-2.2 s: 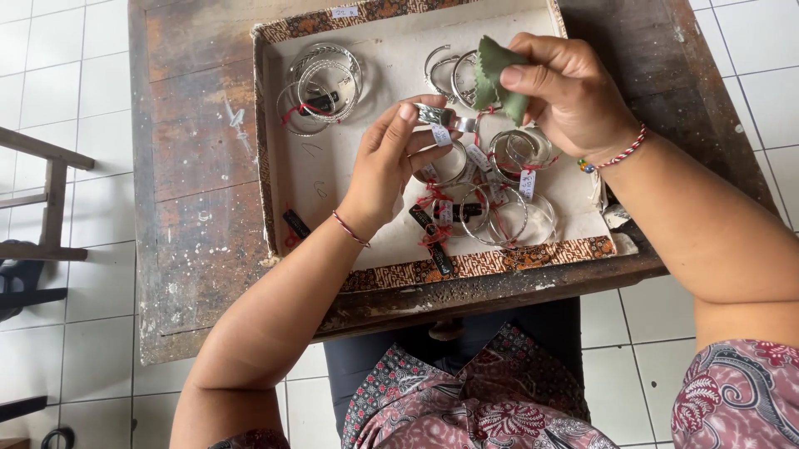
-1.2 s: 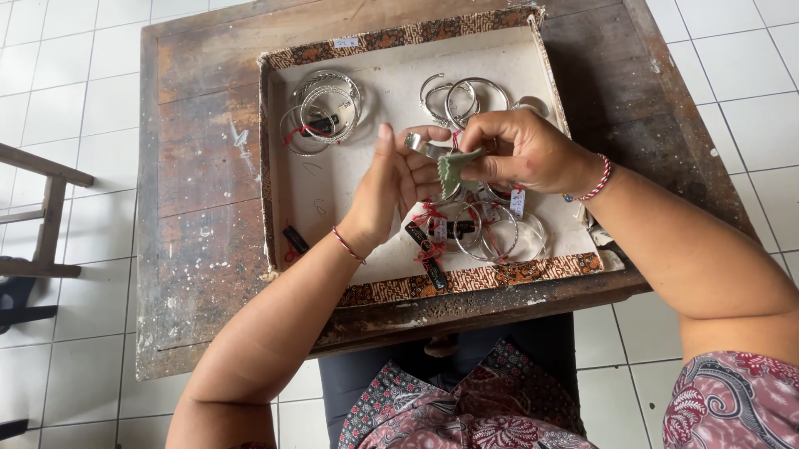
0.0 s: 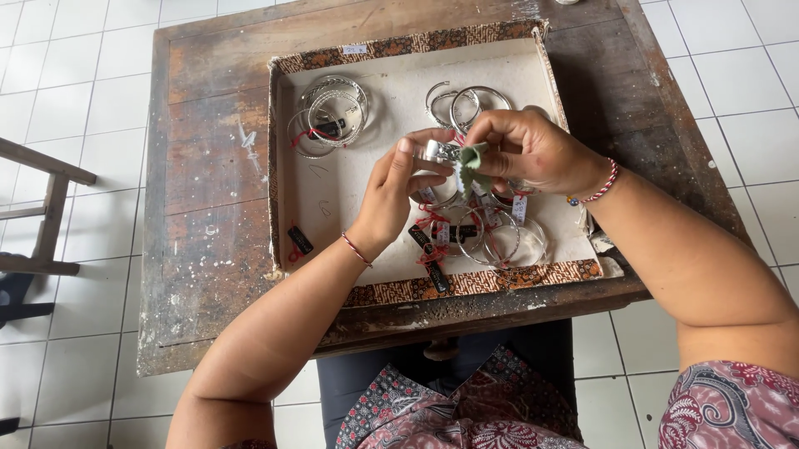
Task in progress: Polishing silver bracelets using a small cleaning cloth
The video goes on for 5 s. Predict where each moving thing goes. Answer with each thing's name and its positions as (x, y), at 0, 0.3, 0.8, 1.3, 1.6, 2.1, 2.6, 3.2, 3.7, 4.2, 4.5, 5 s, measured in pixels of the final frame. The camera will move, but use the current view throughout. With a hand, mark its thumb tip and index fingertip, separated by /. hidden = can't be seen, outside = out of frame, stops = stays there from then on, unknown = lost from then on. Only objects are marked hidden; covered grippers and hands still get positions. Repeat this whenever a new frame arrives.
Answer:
green polishing cloth: (471, 168) (467, 164) (467, 158) (468, 174) (464, 178) (456, 181) (451, 188) (449, 192) (451, 193) (448, 184) (456, 179) (465, 155)
wide engraved silver cuff bracelet: (441, 152) (439, 155) (440, 151) (439, 159) (438, 158) (438, 153) (443, 158) (444, 161) (449, 160) (442, 159) (435, 163) (452, 179)
left hand: (404, 140)/(446, 132) (434, 157)/(453, 143) (428, 160)/(451, 149) (430, 157)/(452, 141) (432, 167)/(437, 116) (431, 164)/(443, 125) (436, 154)/(445, 136) (433, 148)/(453, 129) (440, 154)/(453, 119) (439, 159)/(445, 116) (414, 147)/(434, 108) (441, 161)/(470, 126)
right hand: (474, 165)/(468, 163) (474, 163)/(471, 168) (478, 163)/(473, 162) (475, 174)/(469, 166) (471, 174)/(468, 169) (456, 180)/(456, 172) (452, 183)/(467, 183) (448, 196)/(455, 189) (448, 198)/(464, 189) (452, 185)/(455, 176) (453, 172)/(461, 171) (460, 149)/(485, 143)

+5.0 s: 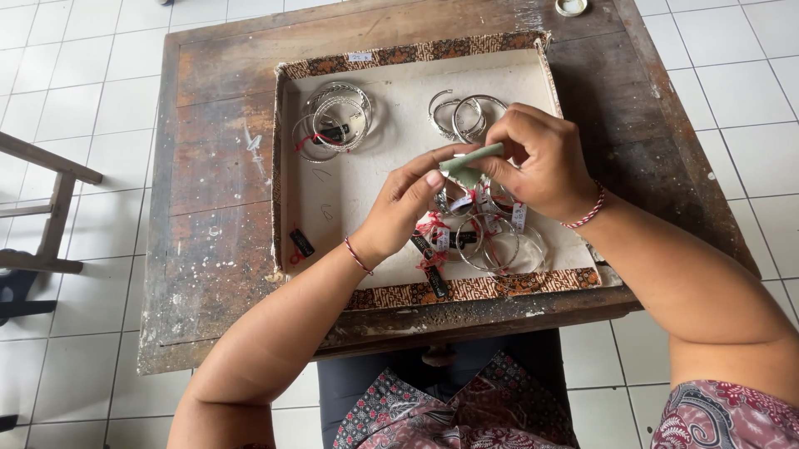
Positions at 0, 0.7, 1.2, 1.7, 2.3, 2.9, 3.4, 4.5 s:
green polishing cloth: (468, 163) (449, 184) (465, 162) (496, 136) (465, 163) (454, 174) (464, 167) (460, 174)
wide engraved silver cuff bracelet: (454, 187) (436, 196) (454, 189) (450, 184) (449, 190) (464, 180) (455, 191) (460, 188)
left hand: (444, 169)/(473, 136) (470, 208)/(466, 146) (444, 177)/(462, 140) (467, 201)/(458, 133) (470, 206)/(465, 144) (485, 218)/(468, 151) (472, 205)/(467, 152) (462, 194)/(468, 166)
right hand: (463, 158)/(488, 152) (456, 191)/(449, 190) (461, 155)/(484, 149) (505, 131)/(523, 135) (461, 158)/(488, 147) (459, 177)/(472, 175) (467, 164)/(491, 161) (460, 170)/(484, 166)

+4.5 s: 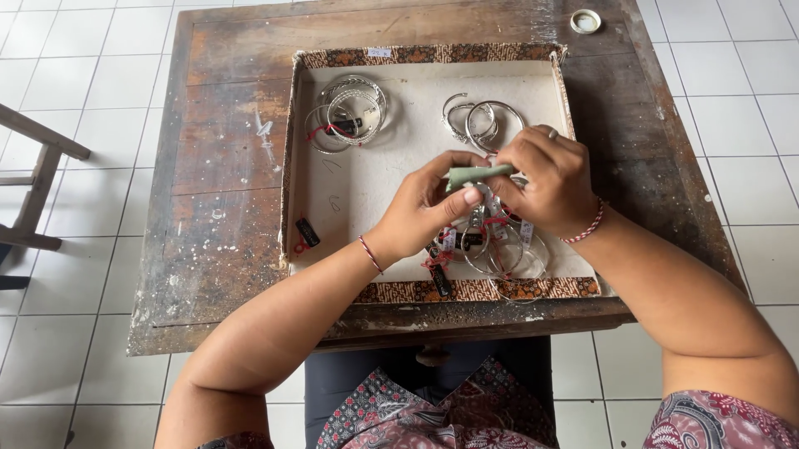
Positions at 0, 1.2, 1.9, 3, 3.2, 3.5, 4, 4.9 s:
green polishing cloth: (476, 176) (482, 166) (474, 183) (482, 180) (488, 189) (499, 176) (493, 168) (492, 180)
wide engraved silver cuff bracelet: (474, 190) (480, 187) (482, 187) (480, 170) (482, 173) (469, 189) (467, 189) (463, 156)
left hand: (478, 195)/(483, 168) (488, 202)/(483, 153) (502, 223)/(495, 159) (500, 218)/(481, 134) (501, 219)/(480, 133) (499, 221)/(482, 141) (486, 207)/(474, 142) (445, 153)/(461, 121)
right hand: (477, 172)/(499, 170) (485, 166)/(506, 165) (488, 163)/(495, 167) (491, 176)/(498, 161) (488, 185)/(499, 154) (492, 177)/(497, 158) (487, 167)/(486, 135) (499, 170)/(491, 161)

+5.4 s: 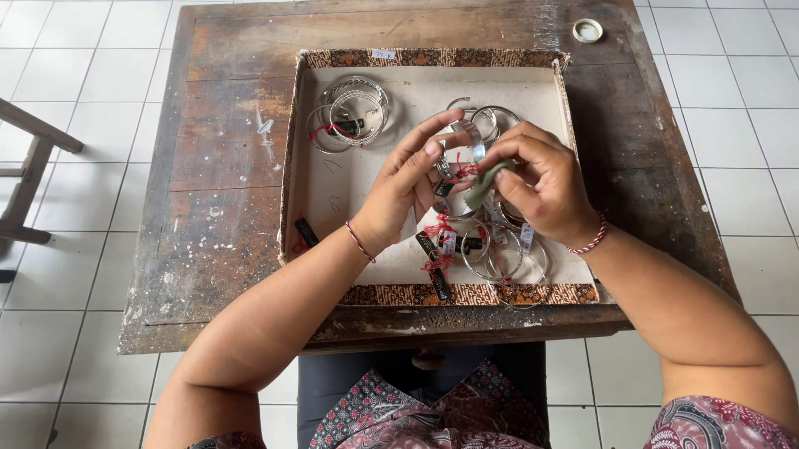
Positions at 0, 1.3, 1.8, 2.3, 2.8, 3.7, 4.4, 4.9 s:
green polishing cloth: (486, 182) (498, 195) (490, 203) (495, 204) (482, 212) (482, 218) (478, 207) (487, 189)
wide engraved silver cuff bracelet: (459, 150) (449, 171) (457, 164) (457, 167) (458, 169) (457, 171) (459, 164) (462, 159)
left hand: (436, 143)/(456, 111) (429, 140)/(479, 146) (447, 147)/(455, 123) (446, 145)/(470, 142) (461, 160)/(464, 132) (460, 158)/(460, 131) (468, 163)/(457, 125) (469, 167)/(467, 130)
right hand: (498, 168)/(487, 163) (490, 177)/(484, 172) (481, 165)/(474, 168) (480, 180)/(482, 182) (474, 179)/(471, 184) (470, 187)/(468, 188) (474, 185)/(467, 163) (493, 160)/(485, 174)

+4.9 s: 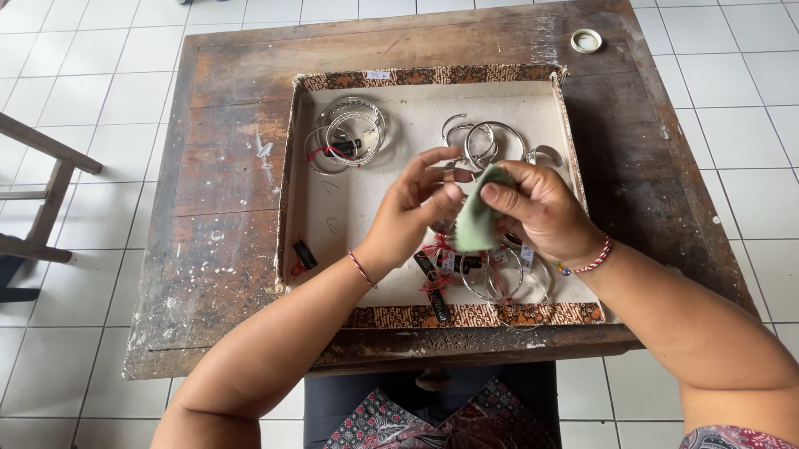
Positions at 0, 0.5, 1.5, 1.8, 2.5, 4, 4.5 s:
green polishing cloth: (481, 212) (472, 233) (493, 203) (491, 196) (496, 176) (489, 173) (486, 180)
wide engraved silver cuff bracelet: (454, 182) (446, 199) (459, 214) (460, 206) (489, 213) (483, 207) (488, 216)
left hand: (461, 191)/(459, 153) (434, 173)/(451, 166) (478, 216)/(474, 190) (469, 209)/(468, 188) (490, 238)/(475, 234) (487, 231)/(469, 231) (492, 242)/(473, 237)
right hand: (485, 183)/(478, 196) (480, 213)/(474, 215) (479, 203)/(467, 193) (493, 172)/(486, 154) (486, 179)/(504, 175) (485, 170)/(494, 171) (476, 175)/(494, 184)

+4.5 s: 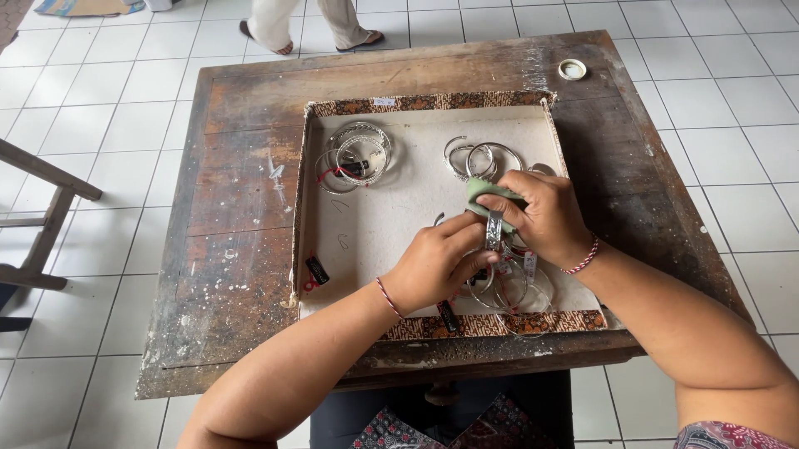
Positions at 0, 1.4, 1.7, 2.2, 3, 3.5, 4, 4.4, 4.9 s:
green polishing cloth: (489, 196) (486, 215) (471, 222) (461, 228) (473, 241) (476, 243) (471, 241) (472, 245) (479, 225)
wide engraved silver cuff bracelet: (493, 229) (459, 191) (452, 192) (452, 197) (455, 192) (458, 194) (462, 199) (461, 209) (453, 196)
left hand: (498, 253)/(479, 250) (460, 207)/(452, 161) (446, 193)/(449, 166) (449, 190)/(441, 177) (464, 203)/(454, 166) (468, 208)/(455, 166) (464, 203)/(458, 168) (456, 197)/(460, 176) (432, 177)/(451, 172)
right hand: (481, 191)/(497, 200) (481, 200)/(481, 211) (472, 210)/(482, 215) (468, 215)/(475, 224) (468, 221)/(469, 221) (465, 227)/(467, 220) (465, 227)/(482, 225) (464, 234)/(476, 227) (483, 202)/(478, 201)

